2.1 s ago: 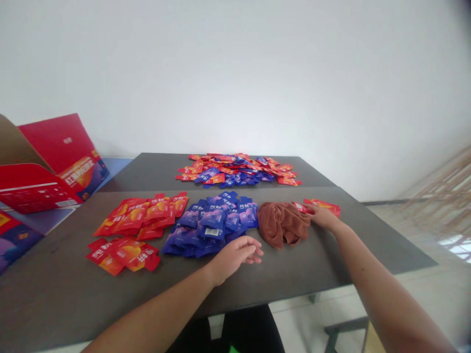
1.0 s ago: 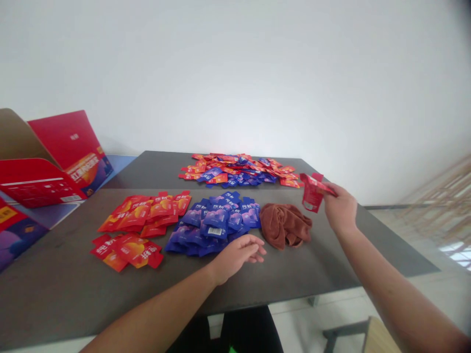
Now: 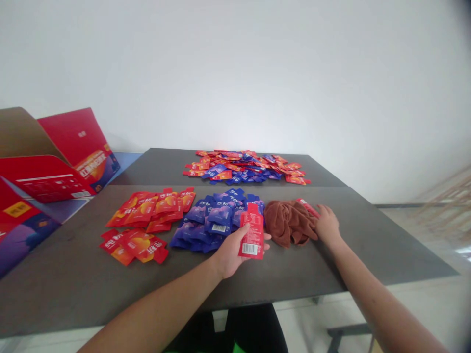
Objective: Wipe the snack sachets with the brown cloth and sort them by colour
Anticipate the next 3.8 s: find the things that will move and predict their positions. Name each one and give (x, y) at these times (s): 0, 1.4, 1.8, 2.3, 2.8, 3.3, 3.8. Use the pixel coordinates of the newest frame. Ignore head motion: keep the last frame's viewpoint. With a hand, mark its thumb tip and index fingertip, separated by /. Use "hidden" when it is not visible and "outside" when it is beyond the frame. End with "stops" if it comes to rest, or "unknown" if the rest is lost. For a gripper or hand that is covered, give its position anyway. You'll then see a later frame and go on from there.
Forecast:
brown cloth: (290, 223) (271, 289) (290, 268) (282, 265) (262, 275) (267, 276) (263, 267)
red sachet: (252, 232) (255, 236) (160, 211) (165, 224) stops
pair of red sachets: (308, 209) (316, 217) (316, 217) (316, 217) (309, 210) (300, 211) (313, 300)
left hand: (250, 225)/(263, 230) (250, 223)/(259, 226) (152, 204)/(160, 210) (222, 239)/(219, 214) (271, 264)/(270, 240) (267, 269)/(270, 241) (261, 261)/(267, 225)
right hand: (316, 214)/(316, 205) (271, 261)/(266, 247) (297, 252)/(293, 245) (289, 255)/(283, 241) (308, 217)/(308, 210) (304, 213)/(302, 215) (307, 279)/(299, 289)

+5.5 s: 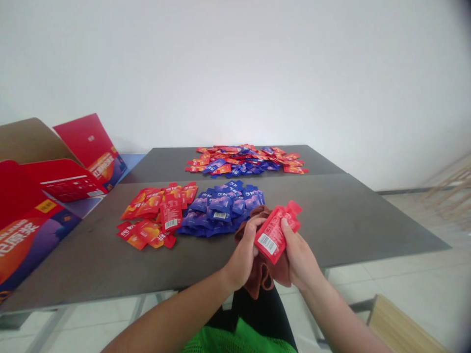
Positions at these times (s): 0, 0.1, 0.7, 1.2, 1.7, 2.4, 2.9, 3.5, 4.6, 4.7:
brown cloth: (261, 267) (263, 268) (275, 253) (272, 221) (282, 226) (286, 207) (286, 208) (285, 208) (287, 205) (298, 198)
pair of red sachets: (277, 231) (279, 231) (255, 223) (238, 242) (149, 225) hidden hidden hidden hidden hidden
blue sachet: hidden hidden hidden hidden hidden hidden hidden hidden (246, 166) (282, 199)
red sachet: hidden hidden hidden hidden hidden hidden hidden hidden (254, 169) (285, 205)
left hand: (258, 224)/(271, 222) (265, 229)/(273, 226) (239, 224)/(242, 220) (226, 240)/(232, 226) (163, 229)/(162, 213) (202, 195)/(204, 183) (204, 178)/(204, 166) (216, 176)/(209, 162) (242, 172)/(240, 169) (263, 200)/(270, 195)
right hand: (282, 220)/(267, 221) (284, 221)/(269, 221) (289, 234)/(295, 219) (277, 222)/(275, 208) (291, 218)/(291, 204) (292, 188)/(293, 182) (290, 189)/(290, 183) (288, 189)/(288, 183) (299, 184)/(297, 179) (310, 182)/(310, 178)

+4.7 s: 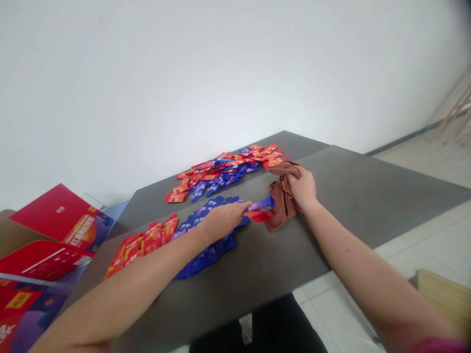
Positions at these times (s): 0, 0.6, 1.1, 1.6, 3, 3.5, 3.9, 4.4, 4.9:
brown cloth: (283, 194) (284, 196) (282, 191) (237, 218) (266, 236) (226, 216) (258, 205) (263, 214) (261, 211)
blue sachet: (261, 205) (280, 256) (242, 227) (247, 253) (228, 208) (231, 214) (233, 219) (235, 218) (207, 222)
red sachet: (258, 215) (276, 272) (270, 271) stops
left hand: (240, 214)/(247, 205) (257, 257)/(270, 250) (241, 232)/(246, 229) (252, 244)/(257, 230) (229, 225)/(231, 229) (225, 225)/(227, 226) (235, 229)/(236, 232) (232, 230)/(230, 238) (218, 226)/(219, 212)
right hand: (289, 174)/(288, 168) (290, 175)/(290, 170) (292, 175)/(290, 164) (250, 223)/(235, 218) (244, 211)/(241, 213) (232, 222)/(224, 216) (255, 189)/(253, 185) (249, 195)/(250, 197) (255, 186)/(255, 189)

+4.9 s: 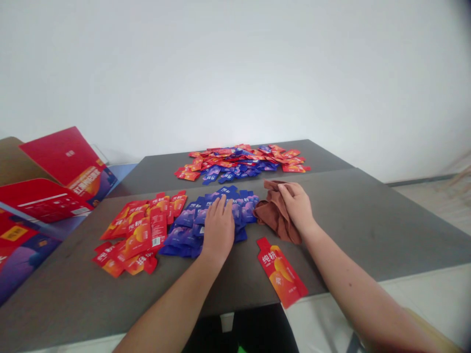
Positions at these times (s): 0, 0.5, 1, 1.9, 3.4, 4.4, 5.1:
brown cloth: (277, 212) (278, 212) (287, 203) (271, 244) (266, 248) (273, 243) (277, 247)
red sachet: (282, 274) (286, 280) (260, 231) (253, 223) (235, 209) (139, 219) (138, 223)
left hand: (230, 215)/(233, 201) (279, 283)/(291, 265) (258, 230)/(267, 228) (241, 224)/(256, 219) (228, 210)/(231, 218) (152, 222)/(143, 212) (278, 259)/(279, 219)
right hand: (280, 185)/(276, 189) (281, 184)/(277, 187) (305, 179)/(298, 177) (270, 196)/(262, 208) (274, 254)/(261, 266) (280, 198)/(279, 203) (273, 206)/(267, 208)

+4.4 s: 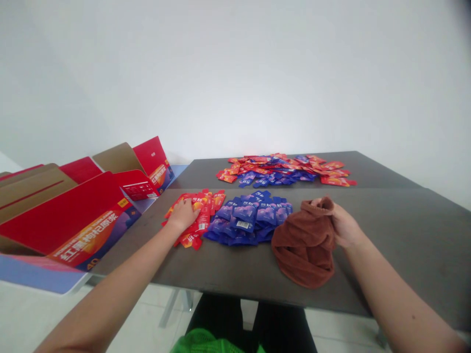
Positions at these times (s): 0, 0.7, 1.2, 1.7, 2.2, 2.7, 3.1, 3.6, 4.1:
red sachet: hidden hidden hidden hidden (266, 172) (303, 184) (325, 199) (327, 202) (319, 185)
bunch of blue sachets: hidden hidden hidden (285, 176) (283, 178) (317, 186) (339, 201) (341, 206) (341, 206)
blue sachet: hidden hidden hidden hidden hidden hidden (315, 212) (331, 217) (331, 217)
left hand: (199, 209)/(193, 201) (309, 263)/(314, 224) (317, 265)/(326, 242) (317, 264)/(323, 238) (316, 264)/(322, 241) (314, 264)/(321, 240) (312, 262)/(321, 239) (311, 261)/(319, 238) (294, 231)/(296, 210)
right hand: (317, 205)/(315, 210) (308, 212)/(302, 214) (302, 184)/(303, 175) (270, 188)/(261, 177) (275, 183)/(267, 182) (311, 198)/(302, 195) (343, 225)/(322, 213) (337, 211)/(335, 201) (339, 189)/(333, 188)

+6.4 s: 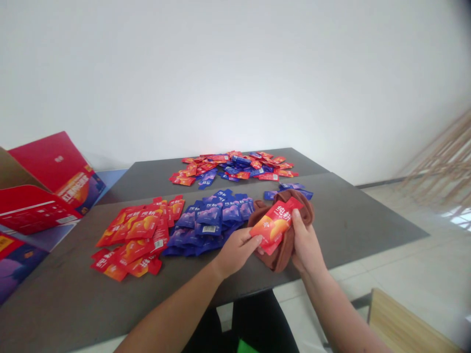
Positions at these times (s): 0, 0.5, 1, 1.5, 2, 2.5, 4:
brown cloth: (286, 235) (275, 227) (271, 239) (273, 241) (269, 253) (270, 251) (267, 259)
red sachet: (274, 224) (264, 251) (201, 238) (148, 226) (168, 223) stops
blue sachet: (286, 208) (286, 208) (286, 208) (286, 208) (286, 208) (284, 205) (284, 237)
left hand: (262, 236)/(264, 247) (259, 252)/(261, 265) unknown
right hand: (300, 210)/(297, 200) (272, 233)/(273, 219) (279, 229)/(280, 222) (280, 231)/(282, 223) (276, 225)/(270, 228) (288, 214)/(283, 214) (277, 230)/(286, 211)

